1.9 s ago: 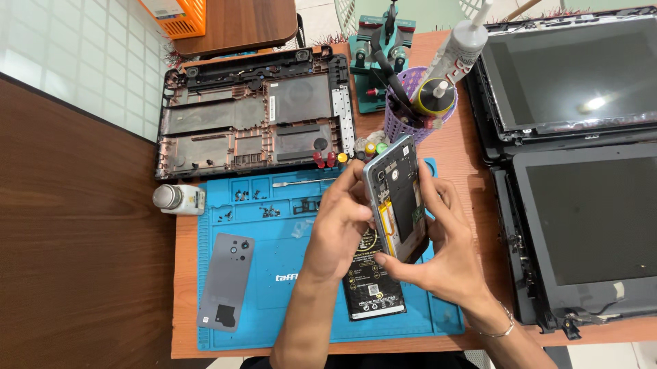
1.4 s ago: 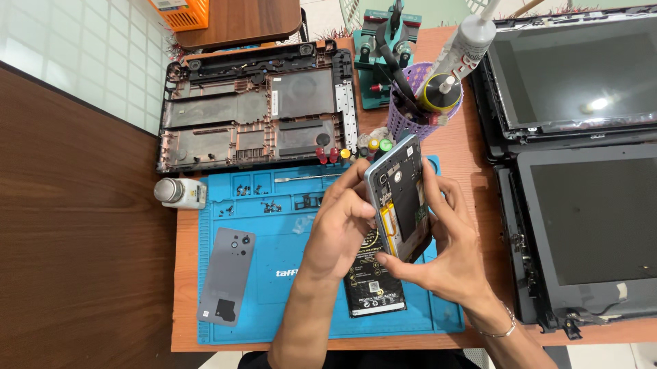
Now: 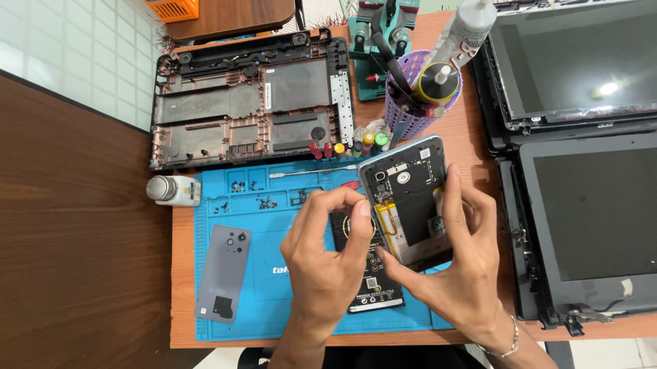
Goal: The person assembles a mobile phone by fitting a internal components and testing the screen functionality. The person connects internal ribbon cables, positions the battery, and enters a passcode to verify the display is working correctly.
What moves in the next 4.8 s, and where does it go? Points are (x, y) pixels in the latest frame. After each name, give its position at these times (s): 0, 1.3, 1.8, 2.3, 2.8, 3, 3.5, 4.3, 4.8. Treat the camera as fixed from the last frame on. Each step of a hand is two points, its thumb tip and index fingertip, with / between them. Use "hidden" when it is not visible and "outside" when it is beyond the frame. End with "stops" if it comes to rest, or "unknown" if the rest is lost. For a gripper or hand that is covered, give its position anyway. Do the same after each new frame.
smartphone without back cover: (411, 205) (403, 229) (399, 228) (399, 231) (405, 228) (405, 228) (401, 230) (415, 218) (395, 234)
left hand: (365, 205)/(355, 200) (377, 221)/(359, 206) (376, 216)/(368, 212) (378, 220)/(370, 219) (386, 229)/(378, 219) (393, 233)/(387, 220) (389, 227)/(379, 226) (321, 222)/(310, 225) (296, 224)/(292, 218)
right hand: (386, 249)/(456, 166) (406, 289)/(403, 176) (401, 290)/(395, 181) (409, 291)/(391, 188) (414, 282)/(396, 177) (414, 283)/(398, 178) (411, 286)/(394, 185) (455, 247)/(384, 207) (426, 235)/(374, 215)

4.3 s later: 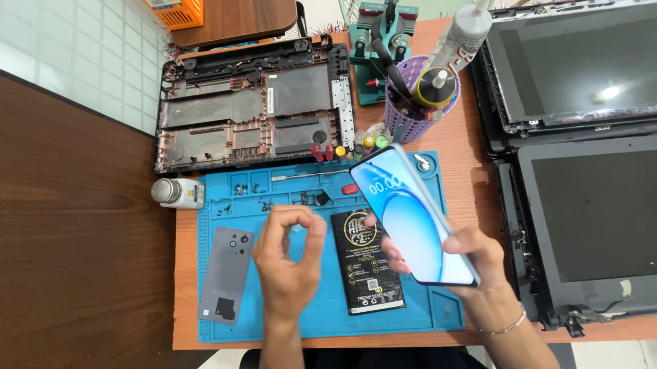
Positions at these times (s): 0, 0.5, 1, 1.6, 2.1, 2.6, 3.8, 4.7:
smartphone without back cover: (414, 217) (395, 233) (391, 237) (392, 232) (391, 232) (389, 230) stops
left hand: (322, 221)/(311, 223) (297, 224)/(294, 218) (303, 228)/(287, 213) (282, 222)/(285, 228) (287, 222)/(291, 230) (294, 214)/(289, 223) (294, 210)/(293, 212) (304, 213)/(292, 225)
right hand: (453, 245)/(384, 206) (425, 234)/(374, 215) (404, 239)/(366, 222) (402, 286)/(371, 209) (404, 282)/(374, 209) (392, 285)/(372, 208) (386, 278)/(383, 198) (388, 281)/(394, 198)

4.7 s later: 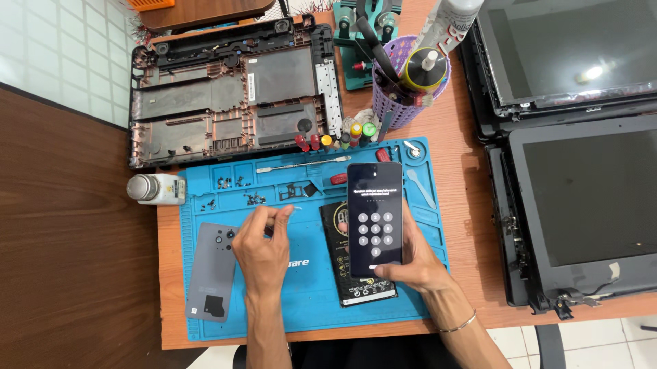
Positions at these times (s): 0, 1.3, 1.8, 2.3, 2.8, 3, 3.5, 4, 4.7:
left hand: (291, 208)/(278, 221) (284, 207)/(283, 199) (289, 208)/(283, 218) (287, 207)/(286, 199) (285, 210)/(286, 197) (289, 214)/(287, 207) (279, 208)/(276, 219) (297, 215)/(296, 207) (307, 227)/(310, 225)
right hand: (379, 274)/(384, 188) (390, 263)/(381, 186) (398, 215)/(376, 185) (395, 234)/(374, 186) (398, 234)/(372, 187) (397, 228)/(370, 189) (391, 227)/(374, 190) (379, 270)/(372, 190) (388, 271)/(380, 191)

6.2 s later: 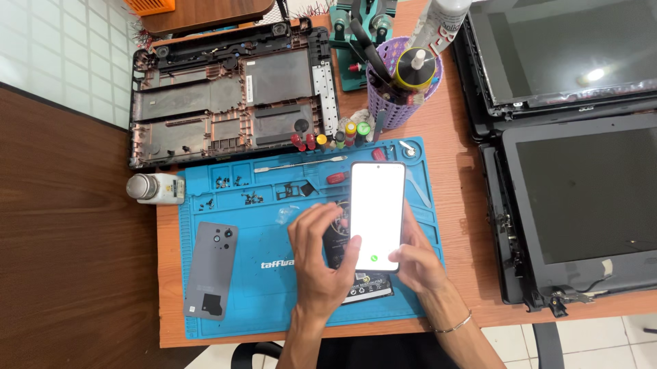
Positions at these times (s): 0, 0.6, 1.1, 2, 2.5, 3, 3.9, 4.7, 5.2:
smartphone without back cover: (377, 216) (378, 218) (376, 219) (375, 215) (378, 214) (381, 217) (378, 220) (363, 228) (359, 227)
left hand: (359, 238)/(336, 213) (309, 229)/(307, 243) (294, 215)/(283, 229) (280, 207)/(278, 216) (287, 210)/(278, 227) (284, 202)/(280, 218) (282, 211)/(282, 233) (391, 237)/(328, 180) (386, 229)/(332, 182)
right hand: (397, 259)/(389, 189) (374, 234)/(385, 187) (374, 245)/(384, 188) (373, 273)/(381, 179) (397, 257)/(379, 184) (410, 204)/(367, 190) (411, 206)/(366, 194) (416, 217)/(368, 210) (412, 226)/(365, 211)

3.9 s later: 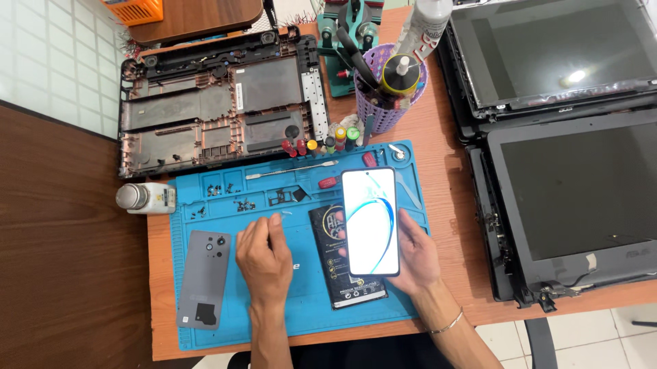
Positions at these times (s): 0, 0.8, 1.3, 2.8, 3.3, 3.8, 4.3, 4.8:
smartphone without back cover: (371, 222) (356, 231) (353, 229) (353, 231) (357, 232) (359, 240) (362, 254) (359, 264)
left hand: (276, 216)/(276, 238) (383, 238)/(320, 184) (378, 231)/(325, 186) (376, 221)/(319, 184) (370, 236)/(331, 194) (361, 246)/(328, 197) (367, 244)/(317, 192) (341, 216)/(292, 171)
right hand: (402, 208)/(359, 198) (408, 219)/(361, 213) (404, 227)/(359, 215) (392, 235)/(366, 220) (375, 256)/(359, 205) (359, 288)/(371, 205) (374, 301)/(373, 216) (373, 305)/(365, 221)

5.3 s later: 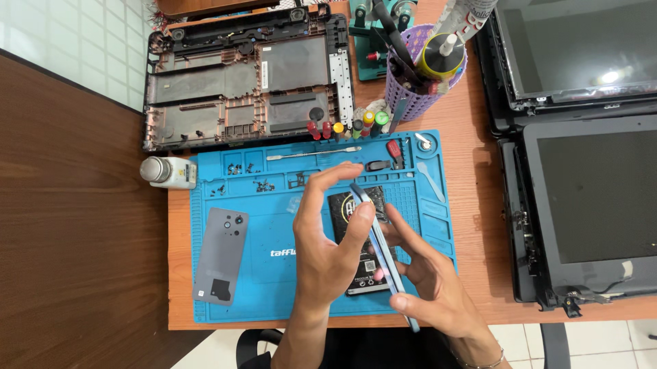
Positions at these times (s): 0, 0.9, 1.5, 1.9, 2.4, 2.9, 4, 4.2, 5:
smartphone without back cover: (383, 252) (374, 235) (371, 237) (371, 238) (373, 237) (378, 242) stops
left hand: (368, 205)/(355, 172) (353, 229)/(370, 189) (347, 228)/(369, 192) (348, 229)/(371, 183) (347, 233)/(371, 173) (366, 234)/(371, 168) (371, 231)/(369, 166) (371, 239)/(367, 168) (362, 232)/(355, 161)
right hand: (395, 298)/(389, 210) (369, 286)/(411, 196) (364, 286)/(404, 197) (368, 287)/(405, 197) (372, 288)/(405, 197) (377, 286)/(404, 198) (382, 291)/(406, 199) (381, 290)/(406, 198) (384, 285)/(399, 197)

